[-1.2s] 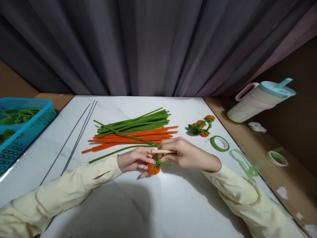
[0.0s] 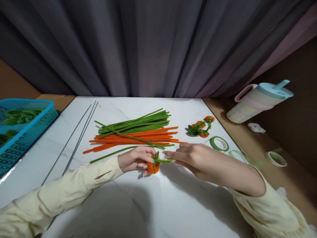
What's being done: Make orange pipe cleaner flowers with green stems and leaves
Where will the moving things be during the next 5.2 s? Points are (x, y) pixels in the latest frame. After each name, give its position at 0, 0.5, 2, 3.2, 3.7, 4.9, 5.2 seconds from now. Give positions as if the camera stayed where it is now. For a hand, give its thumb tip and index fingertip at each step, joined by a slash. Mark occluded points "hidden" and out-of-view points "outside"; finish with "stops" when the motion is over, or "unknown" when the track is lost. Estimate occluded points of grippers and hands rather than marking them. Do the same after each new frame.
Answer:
orange pipe cleaner flower with green stem: (155, 165) (154, 173) (151, 176) (153, 178) (153, 178) (155, 175) (154, 175)
wooden stick: (169, 157) hidden hidden hidden (170, 181) hidden hidden
left hand: (154, 161)/(156, 160) (156, 168)/(158, 167) (152, 171)/(155, 172) (157, 175)/(158, 170) (158, 176)/(158, 172) stops
right hand: (180, 160)/(169, 161) (178, 163)/(165, 166) (179, 170)/(164, 169) (178, 184)/(164, 185) (170, 186)/(163, 193) (189, 193)/(165, 184) (178, 192)/(172, 196)

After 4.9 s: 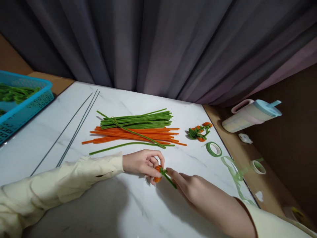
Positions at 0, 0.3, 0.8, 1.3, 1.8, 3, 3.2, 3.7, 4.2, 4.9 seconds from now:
orange pipe cleaner flower with green stem: (159, 173) (159, 174) (159, 172) (162, 169) (161, 166) (165, 173) (165, 174) (164, 175) (163, 181) (165, 175)
wooden stick: hidden hidden (185, 189) (196, 199) (180, 166) (181, 172) (180, 172) (180, 172) (175, 176) (180, 171)
left hand: (164, 176)/(161, 169) (164, 177)/(162, 169) (165, 175)/(161, 167) (161, 168)/(162, 162) (157, 162)/(160, 156) (158, 179)/(164, 173) (159, 181)/(164, 172) (161, 179)/(170, 174) (163, 187)/(166, 182) (166, 183)/(166, 174)
right hand: (188, 192)/(166, 182) (180, 191)/(173, 194) (170, 180)/(167, 185) (173, 178)/(163, 173) (180, 168)/(172, 162) (172, 171)/(169, 176) (171, 170)/(168, 180) (172, 171)/(174, 184) (173, 178)/(174, 185) (171, 170)/(177, 183)

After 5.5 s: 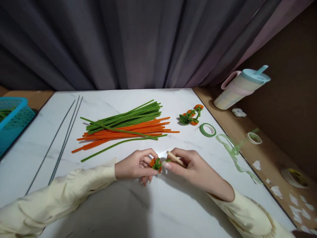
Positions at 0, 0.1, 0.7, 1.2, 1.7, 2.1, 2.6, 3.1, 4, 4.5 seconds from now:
orange pipe cleaner flower with green stem: (156, 164) (155, 165) (155, 165) (156, 166) (156, 164) (154, 159) (154, 161) (154, 161) (153, 157) (155, 157)
wooden stick: (177, 160) (171, 166) (165, 165) (167, 161) (167, 176) (173, 173) (166, 173) (170, 176) (171, 166) (172, 174)
left hand: (162, 173)/(156, 164) (161, 174)/(156, 164) (159, 174)/(155, 165) (158, 174)/(158, 168) (158, 173)/(155, 165) (152, 165)/(156, 159) (152, 168)/(157, 164) (150, 165)/(155, 163) (157, 161)/(152, 156) (157, 159)/(153, 157)
right hand: (163, 162)/(171, 167) (159, 169)/(164, 172) (161, 166)/(158, 166) (162, 167)/(156, 168) (172, 172)/(157, 174) (159, 168)/(173, 183) (162, 173)/(163, 181) (159, 175)/(159, 178) (169, 162)/(159, 162) (165, 166)/(159, 161)

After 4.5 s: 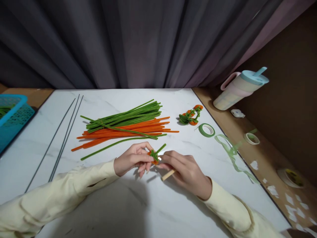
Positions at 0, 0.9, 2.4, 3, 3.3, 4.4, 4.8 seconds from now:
orange pipe cleaner flower with green stem: (155, 156) (158, 165) (151, 145) (152, 152) stops
wooden stick: (171, 173) (160, 161) (177, 182) (180, 186) (181, 187) (173, 185) (173, 181)
left hand: (156, 158)/(152, 156) (161, 168)/(157, 166) (150, 152)/(148, 146) (147, 157)/(151, 163) (149, 159)/(150, 163) (153, 163)/(157, 157) (152, 161)/(156, 156)
right hand: (164, 165)/(159, 160) (164, 160)/(160, 169) (163, 159)/(157, 159) (162, 162)/(160, 169) (161, 168)/(161, 165) (159, 162)/(157, 174) (159, 160)/(156, 170)

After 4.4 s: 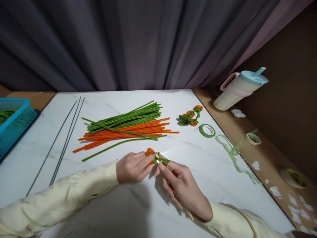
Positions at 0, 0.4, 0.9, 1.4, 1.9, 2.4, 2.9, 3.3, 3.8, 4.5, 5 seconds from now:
wooden stick: (173, 186) (173, 182) (161, 162) (170, 158) (177, 155) (183, 152) (179, 146) stops
left hand: (153, 163)/(157, 158) (152, 162)/(156, 157) (152, 161)/(155, 155) (154, 160)/(153, 151) (157, 159)/(153, 154) (154, 158)/(154, 154) (155, 160)/(154, 155) (154, 163)/(156, 156) (156, 166)/(161, 158) (158, 169)/(156, 160) (156, 168)/(158, 163)
right hand: (159, 163)/(158, 175) (159, 161)/(156, 171) (160, 163)/(159, 174) (166, 162)/(164, 173) (168, 162)/(154, 161) (174, 153)/(167, 152) (162, 160)/(160, 163) (158, 157)/(158, 158) (164, 159)/(160, 163) (162, 161)/(159, 165) (158, 161)/(159, 164)

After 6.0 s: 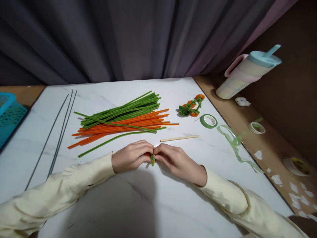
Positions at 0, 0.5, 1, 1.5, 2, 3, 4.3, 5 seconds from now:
left hand: (152, 157)/(154, 159) (152, 155)/(156, 156) (153, 158)/(155, 158) (155, 159)/(154, 156) (156, 159)/(155, 158) (155, 159)/(156, 157) (155, 159)/(161, 153) (152, 159)/(159, 157)
right hand: (156, 156)/(155, 160) (153, 155)/(156, 159) (150, 153)/(157, 158) (152, 155)/(155, 157) (150, 156)/(157, 156) (152, 157)/(158, 157) (164, 147)/(164, 150) (158, 158)/(161, 158)

